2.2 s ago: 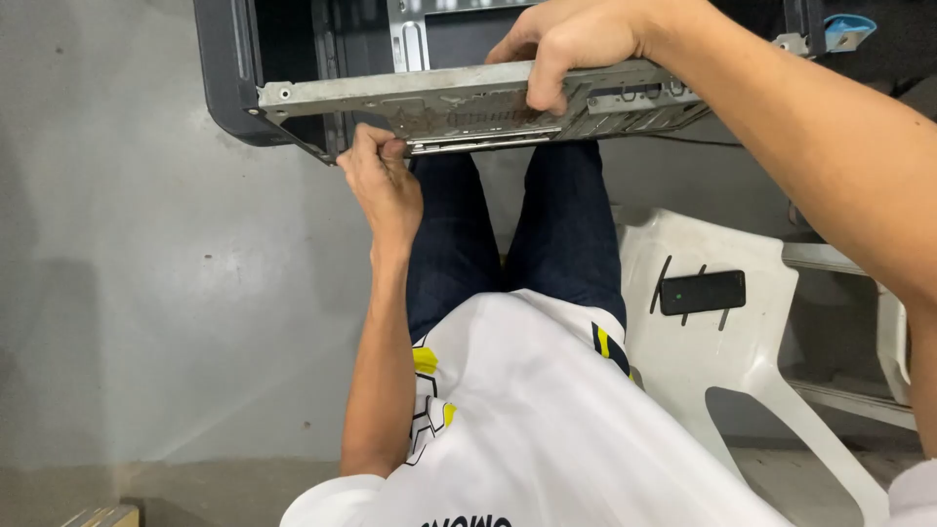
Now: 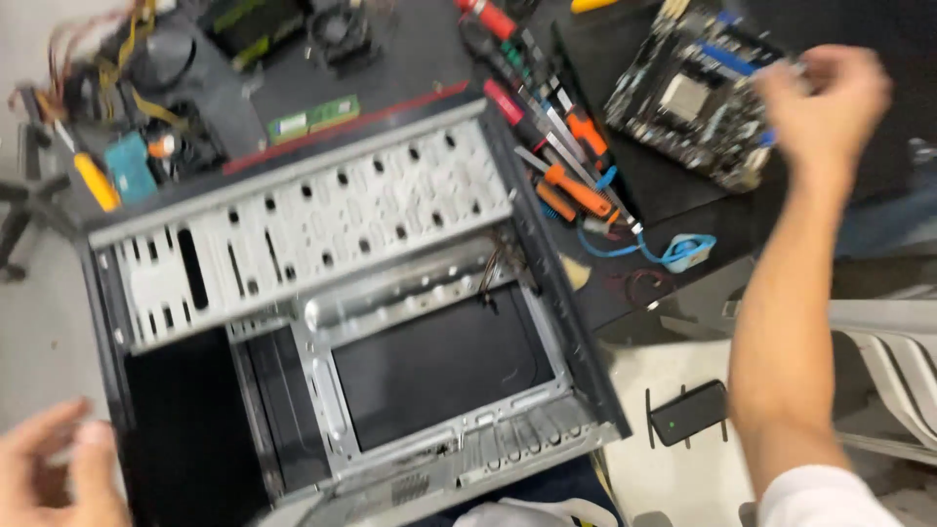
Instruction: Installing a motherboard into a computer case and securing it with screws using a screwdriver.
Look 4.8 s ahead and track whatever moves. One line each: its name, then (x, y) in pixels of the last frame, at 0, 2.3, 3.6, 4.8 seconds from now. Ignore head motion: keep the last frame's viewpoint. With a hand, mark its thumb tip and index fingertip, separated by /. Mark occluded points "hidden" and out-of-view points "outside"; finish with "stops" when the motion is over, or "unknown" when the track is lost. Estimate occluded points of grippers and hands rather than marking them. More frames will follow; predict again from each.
black motherboard: (700, 97) (357, 344) (378, 396) (390, 384)
left hand: (94, 430)/(75, 409) (221, 400)/(233, 399) (299, 415)/(290, 429) (322, 398)/(296, 374)
right hand: (773, 74)/(808, 53) (471, 207)/(484, 174) (450, 376)/(476, 368) (432, 374)/(478, 378)

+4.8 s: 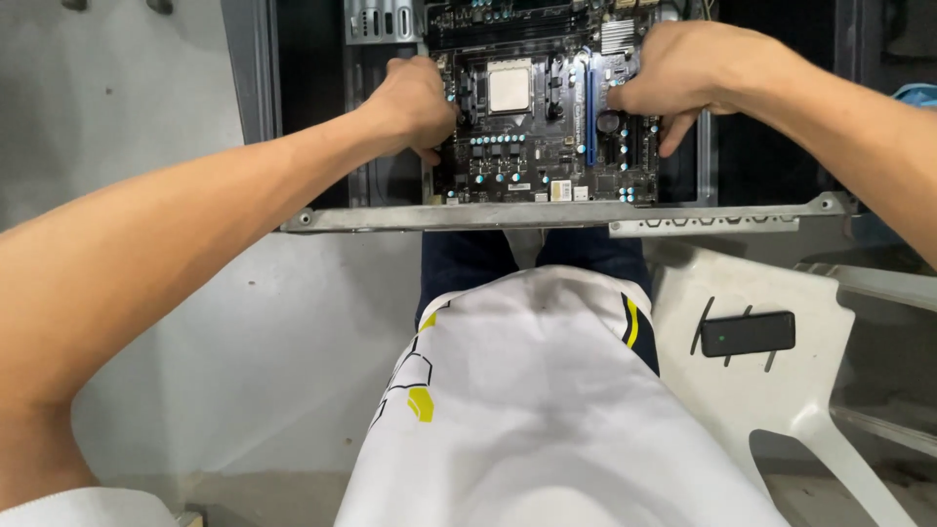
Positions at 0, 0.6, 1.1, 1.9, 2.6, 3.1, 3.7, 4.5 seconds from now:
black motherboard: (542, 110) (542, 108) (560, 73) (542, 99) (535, 112) (532, 122) stops
left hand: (454, 110)/(424, 84) (452, 93)/(429, 92) (466, 63)/(438, 69) (451, 83)/(436, 86) (437, 101)/(406, 43) (450, 114)/(426, 123) (448, 119)/(415, 133) (520, 132)/(486, 110)
right hand: (607, 98)/(663, 117) (624, 91)/(668, 119) (672, 23)/(717, 64) (611, 88)/(657, 82) (607, 110)/(651, 90) (611, 123)/(653, 44) (619, 127)/(646, 150) (577, 145)/(589, 82)

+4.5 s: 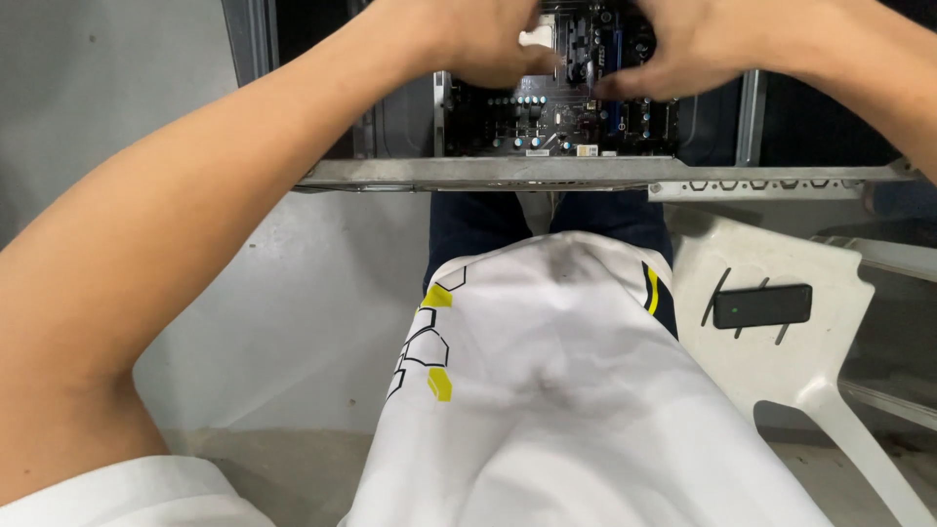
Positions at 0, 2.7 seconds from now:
black motherboard: (559, 76) (543, 48)
left hand: (549, 79)/(509, 52) (416, 169)/(427, 169)
right hand: (610, 97)/(627, 22) (562, 96)/outside

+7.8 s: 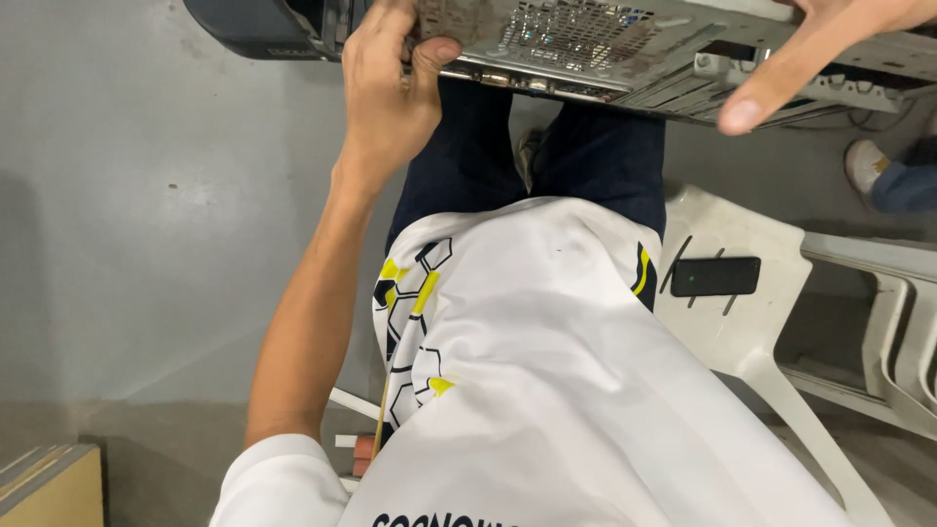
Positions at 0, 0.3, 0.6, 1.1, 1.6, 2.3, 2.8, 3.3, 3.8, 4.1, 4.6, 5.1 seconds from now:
left hand: (447, 31)/(429, 38) (447, 28)/(430, 38) (449, 12)/(424, 38) (466, 21)/(450, 29) (449, 51)/(443, 51) (452, 45)/outside (441, 94)/outside (491, 39)/(455, 27) (479, 33)/(439, 68) outside/(443, 46) (456, 126)/(440, 97) (489, 117)/(444, 77)
right hand: (831, 86)/(792, 64) (845, 105)/(805, 83) unknown

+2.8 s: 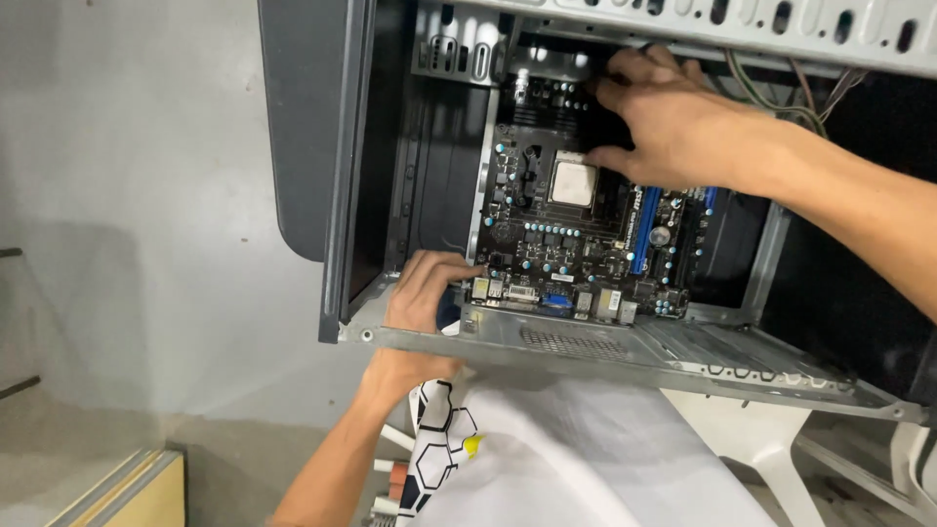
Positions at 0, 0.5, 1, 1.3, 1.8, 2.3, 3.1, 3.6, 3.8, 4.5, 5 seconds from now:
left hand: (460, 344)/(477, 273) (499, 322)/(476, 279) (496, 275)/(463, 288) (488, 250)/(466, 282) (477, 314)/(466, 284) (500, 342)/(469, 283) (500, 330)/(474, 279) (487, 332)/(473, 284) (474, 339)/(472, 286) (451, 389)/(429, 357) unknown
right hand: (594, 160)/(598, 95) (609, 166)/(599, 108) (612, 172)/(590, 98) (606, 161)/(606, 88) outside outside outside outside outside outside unknown

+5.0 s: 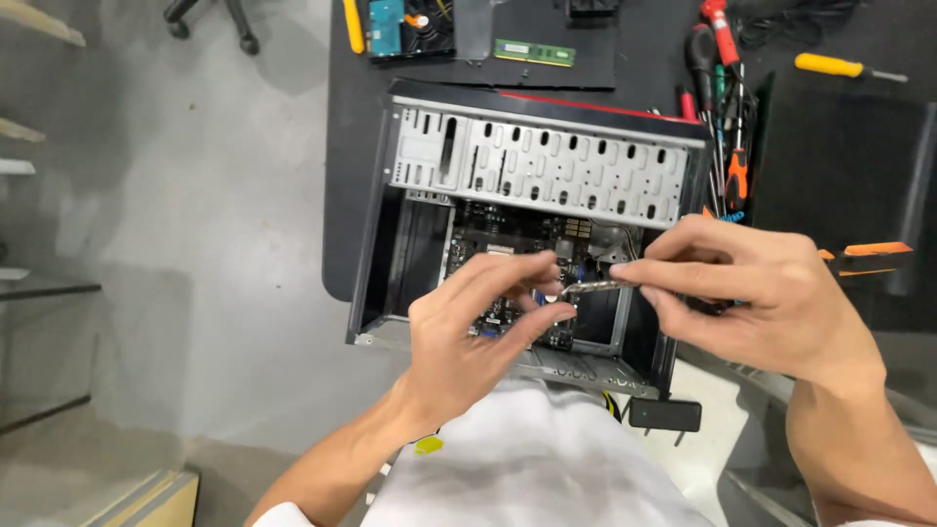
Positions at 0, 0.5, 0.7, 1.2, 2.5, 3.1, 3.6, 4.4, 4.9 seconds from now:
long screwdriver with orange handle: (739, 269) (641, 380) (602, 412) (572, 430) (419, 215) (512, 232) (608, 274) (677, 349) (677, 368)
small screw: (559, 294) (515, 358) (498, 385) (488, 390) hidden (502, 229) (547, 268) (568, 242) (566, 258)
left hand: (568, 314)/(550, 263) (512, 357)/(511, 348) (491, 385)/(491, 377) (487, 387)/(484, 383) (420, 212)/(428, 222) (501, 237)/(507, 225) (546, 279)/(553, 261) (556, 253)/(569, 246) (560, 263)/(570, 252)
right hand: (644, 283)/(619, 270) (616, 363)/(583, 343) (593, 393)/(550, 368) (557, 416)/(533, 380) unknown

